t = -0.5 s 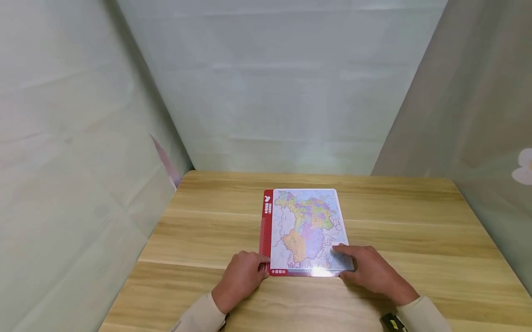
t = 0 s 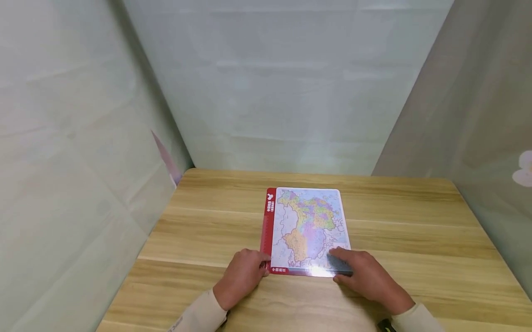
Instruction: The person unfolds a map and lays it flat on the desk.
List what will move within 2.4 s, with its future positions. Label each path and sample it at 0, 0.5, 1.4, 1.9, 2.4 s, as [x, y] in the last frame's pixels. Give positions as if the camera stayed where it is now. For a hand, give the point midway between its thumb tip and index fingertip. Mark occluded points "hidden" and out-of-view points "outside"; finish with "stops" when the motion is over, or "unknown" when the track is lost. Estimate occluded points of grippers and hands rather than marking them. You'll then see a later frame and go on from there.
right hand: [323, 266] [294, 267] [268, 265] [272, 271] [273, 268]

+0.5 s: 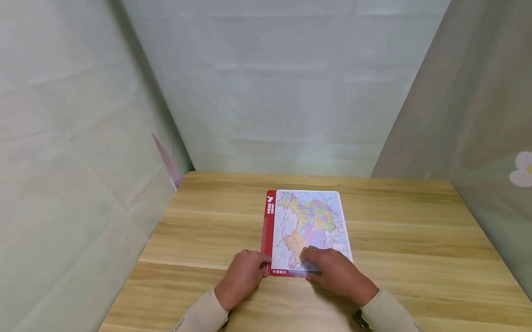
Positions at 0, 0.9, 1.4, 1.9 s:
right hand: [294, 269] [269, 266] [272, 272] [273, 270]

